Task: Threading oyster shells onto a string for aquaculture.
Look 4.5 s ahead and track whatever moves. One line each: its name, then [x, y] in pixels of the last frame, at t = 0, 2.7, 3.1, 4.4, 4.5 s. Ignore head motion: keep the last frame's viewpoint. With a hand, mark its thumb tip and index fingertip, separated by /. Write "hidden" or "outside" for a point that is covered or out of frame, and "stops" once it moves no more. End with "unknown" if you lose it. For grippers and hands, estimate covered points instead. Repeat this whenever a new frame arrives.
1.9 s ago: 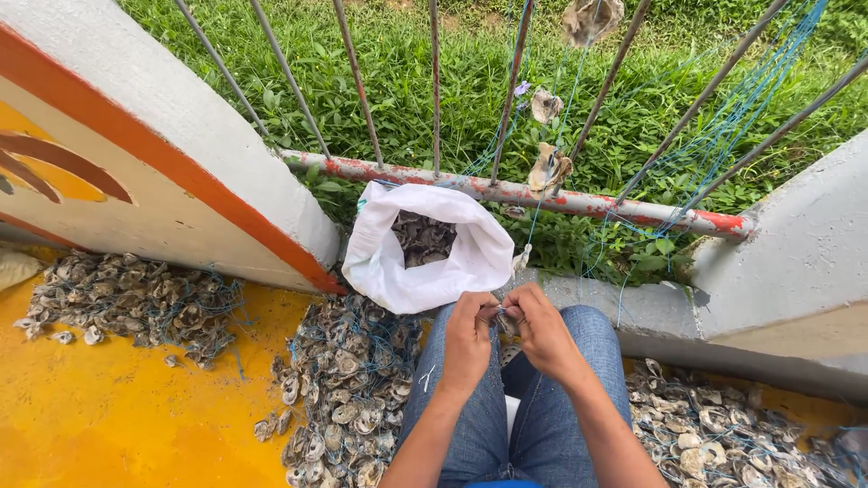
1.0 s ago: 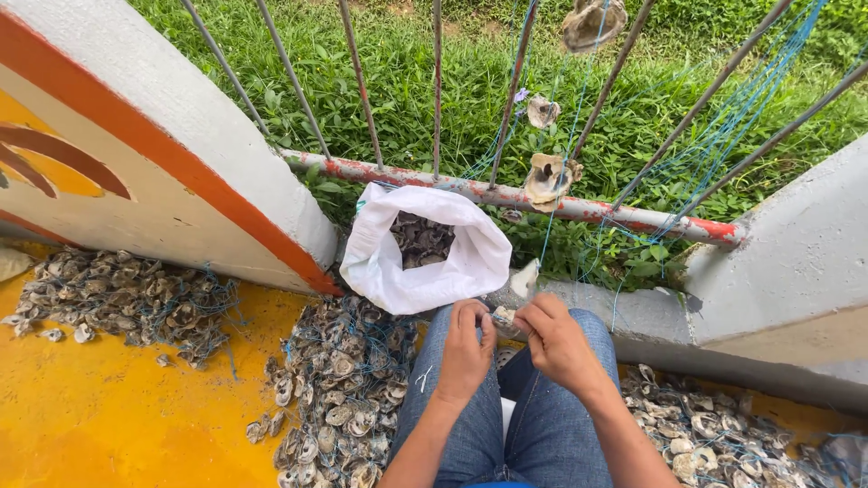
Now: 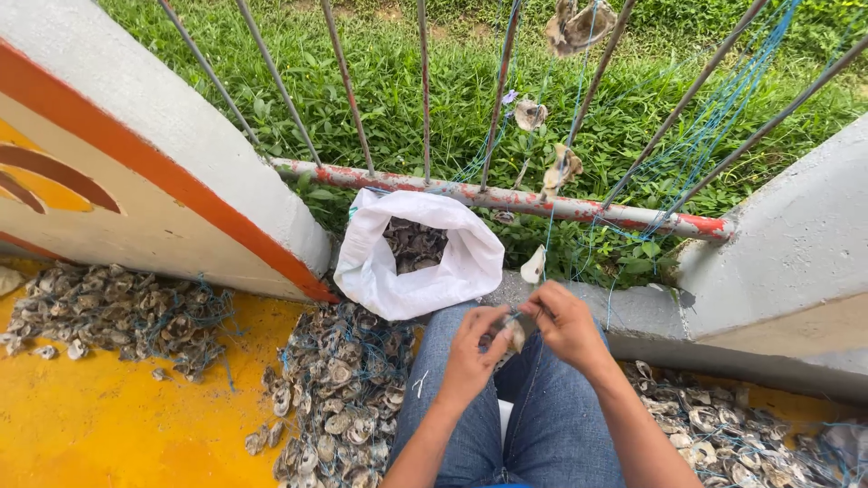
grey oyster shell: [511, 333] outside outside outside outside
blue threading string: [548, 237] [546, 69] outside stops
left hand: [509, 337]/[506, 320] outside outside outside outside

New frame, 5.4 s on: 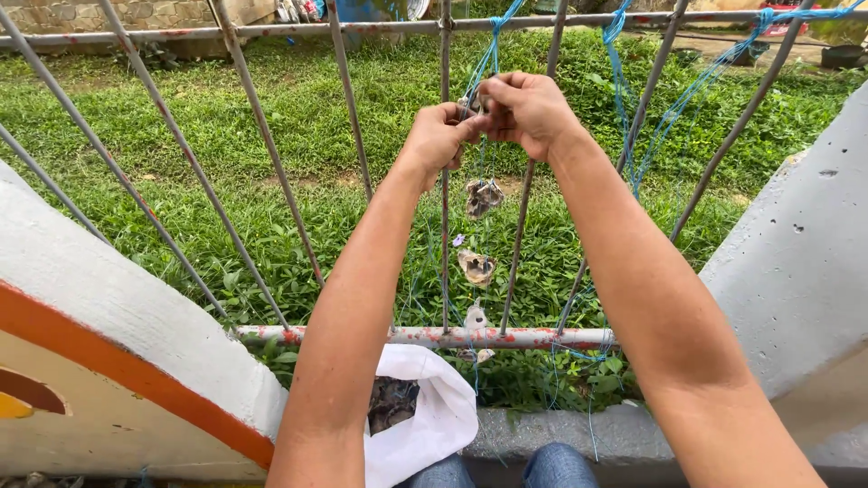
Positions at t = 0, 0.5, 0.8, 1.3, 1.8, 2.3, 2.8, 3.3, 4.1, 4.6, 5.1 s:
grey oyster shell: [472, 113] [490, 102] [490, 102] hidden hidden hidden hidden hidden hidden hidden hidden
blue threading string: [486, 70] [551, 190] [553, 239] [542, 286] [498, 340] [505, 487] [493, 377] [479, 345] [510, 375] [500, 375] [502, 372]
blue string strand: hidden [397, 163] [391, 197] [397, 221] [408, 232] stops
white sack of shells: [407, 411] [407, 411] [407, 411] [407, 411] [407, 411] [407, 411] [381, 401] [388, 389] [402, 391] stops
left hand: [480, 116]/[478, 127] [323, 256]/[332, 250] [315, 304]/[320, 296] [340, 340]/[338, 336] [479, 434]/[474, 419] [458, 427]/[469, 442] [454, 436]/[424, 407] [423, 399]/[424, 391] [425, 392]/[430, 388] [420, 387]/[421, 382] [425, 410]/[428, 399]
right hand: [492, 82]/[487, 89] [577, 280]/[566, 273] [583, 368]/[572, 361] [553, 448]/[541, 442] [497, 474]/[489, 471] outside [495, 447]/[512, 443] [472, 387]/[480, 374] [531, 447]/[515, 450] [520, 450]/[507, 453] [518, 439]/[505, 440]

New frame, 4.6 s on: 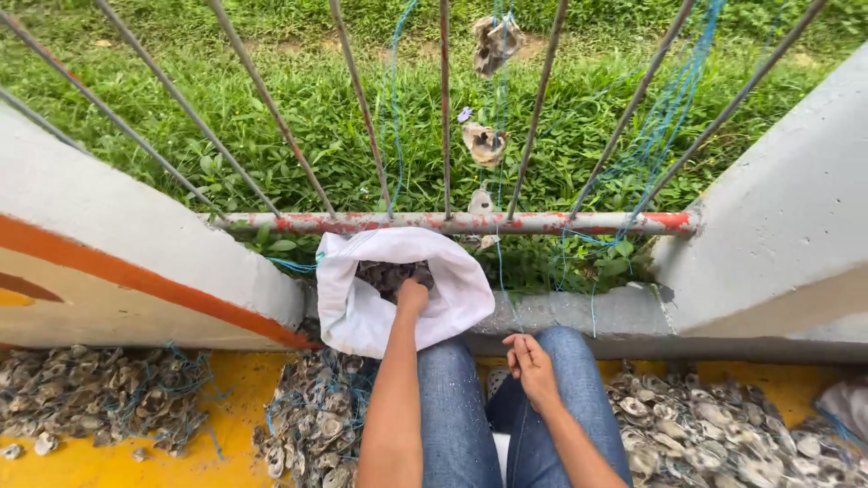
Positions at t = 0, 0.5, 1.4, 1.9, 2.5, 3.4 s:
round pale oyster shell: hidden [427, 287] [454, 311] [474, 328] [479, 327] [487, 354]
blue threading string: [500, 271] [503, 268] [500, 271] [591, 277] [579, 269] [560, 289]
left hand: [420, 282]/[421, 276] [423, 306]/[426, 296] [460, 324]/[460, 298] [454, 331]/[485, 306] [472, 342]/[486, 308] [502, 352]/[495, 341]
right hand: [518, 341]/[505, 344] [517, 332]/[503, 333] [494, 308]/[488, 305] [527, 317]/[527, 306] [514, 321]/[511, 311] [503, 377]/[496, 354]

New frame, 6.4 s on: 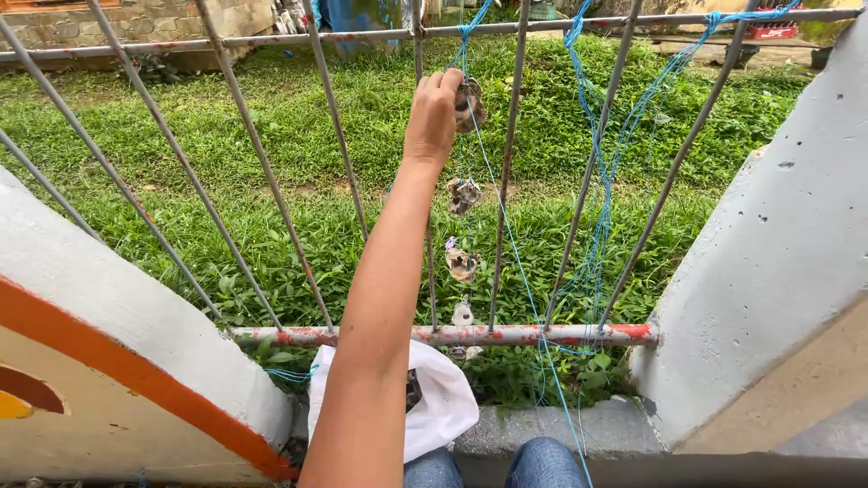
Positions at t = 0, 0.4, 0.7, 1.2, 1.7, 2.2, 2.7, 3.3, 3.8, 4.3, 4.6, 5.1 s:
round pale oyster shell: [465, 104] [470, 105] [467, 107] [472, 101] [471, 98] [479, 89] [480, 79] [481, 102] stops
blue threading string: hidden [527, 235] [527, 235] [521, 184] [472, 63] [472, 42] [474, 41] [500, 84] [526, 178] [528, 219] [489, 239] [483, 244]
left hand: [462, 98]/[462, 77] [466, 95]/[463, 76] [462, 97]/[460, 82] [458, 86]/[462, 77] [455, 89]/[464, 80] [469, 75]/[464, 62] [475, 81]/[469, 65] [457, 82]/[462, 79] [455, 80]/[461, 75] [458, 85]/[472, 80] [459, 90]/[476, 85] [473, 78]/[478, 85]

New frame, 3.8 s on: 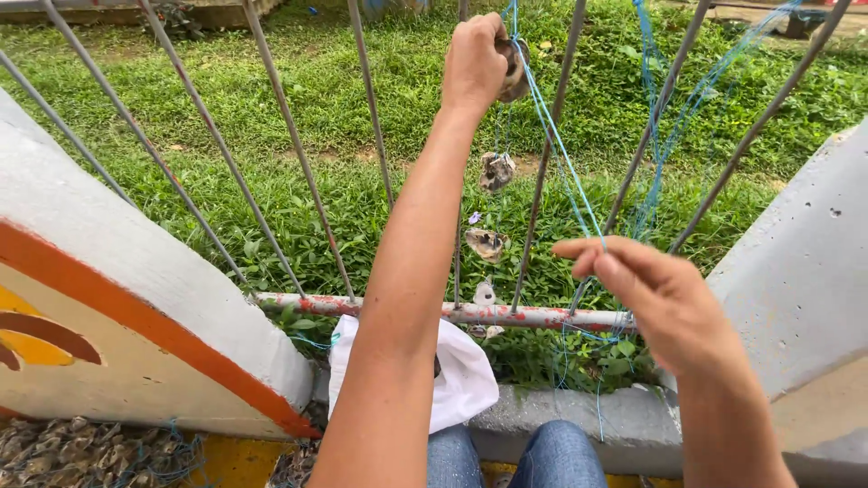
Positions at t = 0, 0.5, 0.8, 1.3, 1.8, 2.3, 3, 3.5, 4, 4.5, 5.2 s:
round pale oyster shell: [510, 68] [510, 69] [511, 73] [512, 67] [506, 67] [509, 92] hidden hidden hidden hidden hidden
blue threading string: [563, 156] [559, 200] [514, 219] [508, 224] [512, 262] [520, 291] [506, 319] [513, 346] [538, 335] [542, 336] [544, 330]
left hand: [489, 44]/[497, 39] [492, 50]/[507, 45] [493, 56]/[511, 51] [510, 43]/[514, 50] [504, 58]/[483, 38] [521, 383]/[530, 378] [498, 401]/[505, 400] [504, 456]/[510, 450] [439, 470]/[443, 482] [404, 368]/[409, 362] [416, 363]/[419, 355]
right hand: [602, 261]/[579, 267] [611, 387]/[587, 362] [522, 371]/[518, 356] [511, 369]/[511, 348] [514, 389]/[512, 365] [528, 444]/[522, 435] outside [521, 461]/[516, 438] [538, 422]/[531, 413] [540, 407]/[536, 398] [538, 401]/[533, 394]

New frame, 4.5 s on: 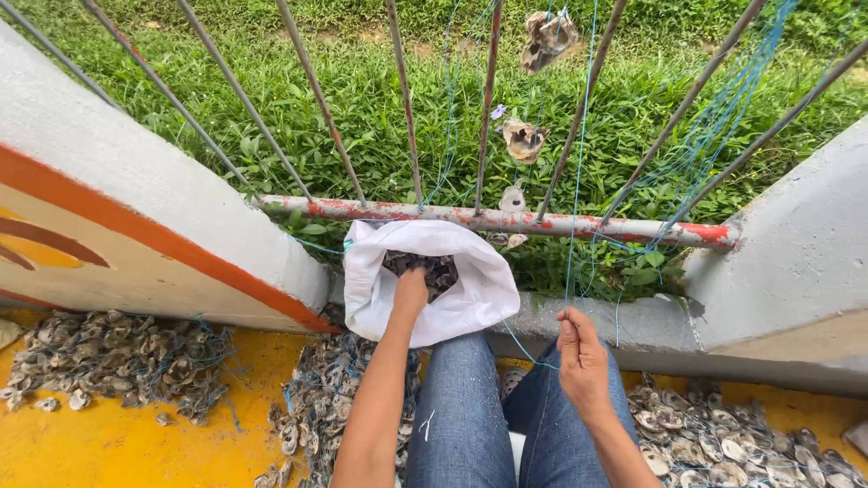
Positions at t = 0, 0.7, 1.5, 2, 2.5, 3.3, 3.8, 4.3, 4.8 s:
rough beige oyster shell: hidden hidden [502, 327] [490, 326] [496, 341] [520, 352] [524, 352] [529, 363] [526, 366]
blue threading string: [570, 251] [571, 241] [536, 263] [549, 271] [573, 307] [659, 351] [661, 349] [571, 297] [562, 290]
left hand: [418, 278]/[423, 271] [430, 273]/[433, 264] [492, 335]/[498, 314] [473, 327]/[490, 306] [473, 332]/[496, 316] [504, 348]/[522, 329] [509, 349]/[524, 330] [530, 370]/[525, 354] [546, 372]/[537, 366]
right hand: [563, 325]/[559, 316] [561, 317]/[555, 310] [516, 328]/[510, 332] [531, 361]/[524, 356] [554, 392]/[546, 391] [579, 349]/[578, 338] [574, 355]/[571, 344] [549, 352]/[539, 349] [539, 381]/[539, 361]

